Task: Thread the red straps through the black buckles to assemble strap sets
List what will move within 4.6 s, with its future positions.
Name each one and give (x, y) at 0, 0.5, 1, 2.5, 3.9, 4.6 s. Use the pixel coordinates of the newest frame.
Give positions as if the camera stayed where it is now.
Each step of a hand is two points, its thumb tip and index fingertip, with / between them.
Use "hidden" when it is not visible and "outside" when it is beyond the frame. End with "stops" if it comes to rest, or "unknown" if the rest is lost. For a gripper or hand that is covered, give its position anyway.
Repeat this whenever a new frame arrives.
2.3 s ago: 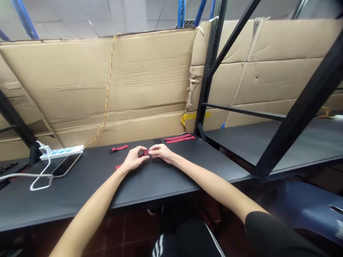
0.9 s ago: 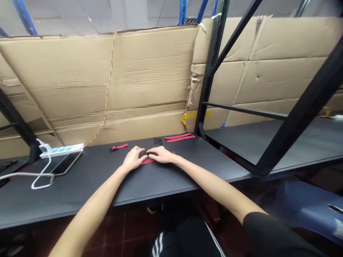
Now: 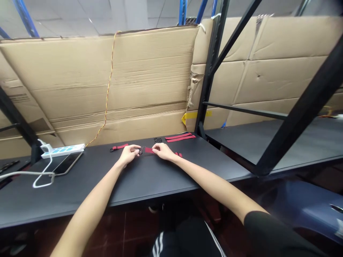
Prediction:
left hand: (139, 152)/(141, 149) (143, 153)/(145, 150) (147, 154)/(148, 151) (147, 153)/(147, 154) (148, 154)/(148, 155) (149, 152)/(146, 151)
right hand: (154, 151)/(152, 152) (151, 153)/(151, 154) (150, 155)/(150, 156) (150, 157)/(148, 152) (150, 158)/(149, 155) (151, 151)/(149, 148)

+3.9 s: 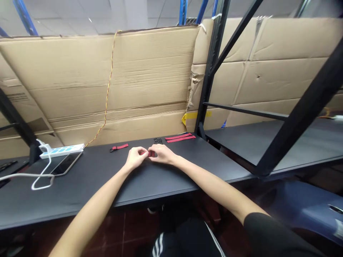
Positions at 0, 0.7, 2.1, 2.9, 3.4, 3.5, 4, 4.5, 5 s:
red strap: (149, 153) (148, 153) (149, 148) (126, 150) stops
red strap: (182, 138) (182, 138) (182, 138) (178, 144) (147, 161) (146, 161) (139, 162) (145, 163) (138, 172)
black slider buckle: (151, 153) (149, 152) (142, 150) (129, 150) (121, 151) stops
left hand: (148, 154)/(148, 155) (149, 152)/(147, 152) (144, 154)/(144, 149) (122, 151)/(123, 151) (152, 161)/(151, 160) (150, 161)/(150, 158) (153, 164)/(154, 161) (151, 165)/(153, 162) (147, 155)/(149, 157)
right hand: (150, 158)/(150, 155) (151, 151)/(149, 149) (155, 148)/(154, 147) (160, 150)/(162, 151) (160, 149)/(158, 150) (159, 150)/(158, 151) (160, 151)/(157, 150) (155, 156)/(153, 151) (152, 151)/(152, 147)

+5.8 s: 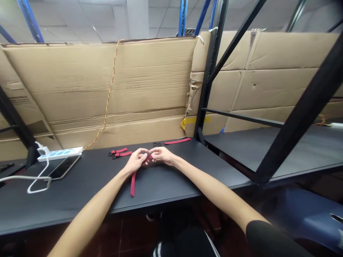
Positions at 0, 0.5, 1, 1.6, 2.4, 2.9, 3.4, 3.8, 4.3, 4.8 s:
red strap: (135, 173) (144, 162) (146, 154) (145, 156) (143, 154) (142, 155) (148, 164) (146, 165) stops
black slider buckle: (151, 155) (149, 154) (147, 155) (147, 155) (146, 153) (146, 154) (158, 162) (156, 162) hidden hidden
left hand: (150, 156)/(149, 154) (148, 154)/(148, 154) (148, 156)/(146, 157) (152, 160)/(149, 154) (150, 158)/(147, 151) (150, 159)/(148, 151) (146, 163)/(146, 162) (146, 161)/(146, 159) (143, 162)/(146, 160) (143, 161)/(145, 159)
right hand: (151, 158)/(148, 154) (151, 157)/(149, 154) (149, 158)/(146, 155) (150, 157)/(151, 154) (151, 155)/(152, 152) (151, 155)/(152, 152) (157, 152)/(157, 149) (151, 154)/(150, 153) (148, 167)/(143, 166) (148, 167)/(148, 165)

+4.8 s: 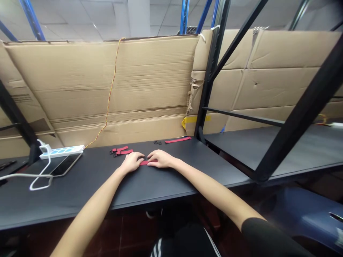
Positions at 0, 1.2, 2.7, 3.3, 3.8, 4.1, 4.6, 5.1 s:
red strap: (146, 163) (147, 153) (151, 157) (149, 157) (143, 156) (145, 158) stops
black ring buckle: (145, 157) (138, 153) (144, 155) (141, 149) (132, 146) hidden hidden hidden
left hand: (143, 160)/(146, 157) (140, 154)/(141, 154) (146, 155)/(147, 154) (144, 152)/(143, 152) (136, 145)/(134, 147) (142, 148)/(141, 150) (149, 154)/(148, 156) (149, 153)/(148, 156)
right hand: (149, 165)/(148, 164) (150, 155)/(150, 156) (152, 156)/(151, 158) (151, 157)/(150, 157) (153, 153)/(151, 150) (152, 156)/(150, 149) (150, 158)/(148, 150) (149, 158)/(147, 154)

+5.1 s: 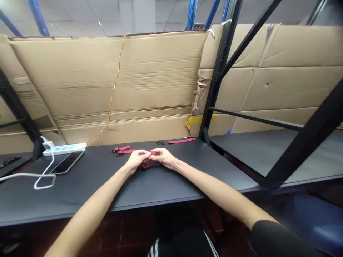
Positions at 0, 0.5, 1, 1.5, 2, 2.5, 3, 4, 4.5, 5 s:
red strap: (148, 161) (148, 160) (149, 160) (149, 159) (149, 160) (148, 158) (147, 158) (141, 156) (129, 154) (126, 154)
red strap: (182, 141) (182, 141) (182, 141) (182, 141) (182, 141) (182, 141) (182, 141) (182, 141) (179, 148) (154, 157)
black slider buckle: (152, 153) (152, 152) (152, 153) (153, 153) (152, 153) (151, 154) (150, 155) hidden hidden (123, 154)
left hand: (152, 153)/(151, 157) (151, 154)/(151, 157) (152, 156)/(151, 160) (151, 155)/(151, 157) (152, 155)/(148, 155) (151, 155)/(149, 155) (151, 156)/(148, 155) (140, 159)/(139, 158) (124, 156)/(125, 156) (153, 164)/(154, 161)
right hand: (151, 159)/(149, 154) (151, 157)/(149, 151) (152, 160)/(149, 152) (151, 159)/(149, 151) (151, 159)/(148, 151) (153, 154)/(151, 152) (153, 157)/(150, 155) (164, 147)/(164, 144) (162, 152)/(164, 152) (161, 146)/(160, 144)

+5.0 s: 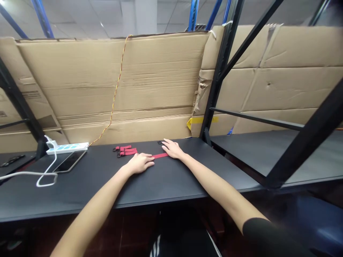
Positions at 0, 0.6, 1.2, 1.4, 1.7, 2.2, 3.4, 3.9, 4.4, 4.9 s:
red strap: (155, 156) (148, 157) (134, 160) (134, 160) (130, 166) (132, 168) (138, 169) (137, 170) (137, 170) (140, 163)
black slider buckle: hidden hidden (157, 151) (157, 153) (155, 154) (154, 155) stops
right hand: (162, 146)/(161, 144) (159, 151)/(156, 152) (157, 154)/(155, 153) (156, 157)/(155, 155) (154, 157)/(154, 153) (155, 155)/(153, 152) (154, 158)/(152, 156) stops

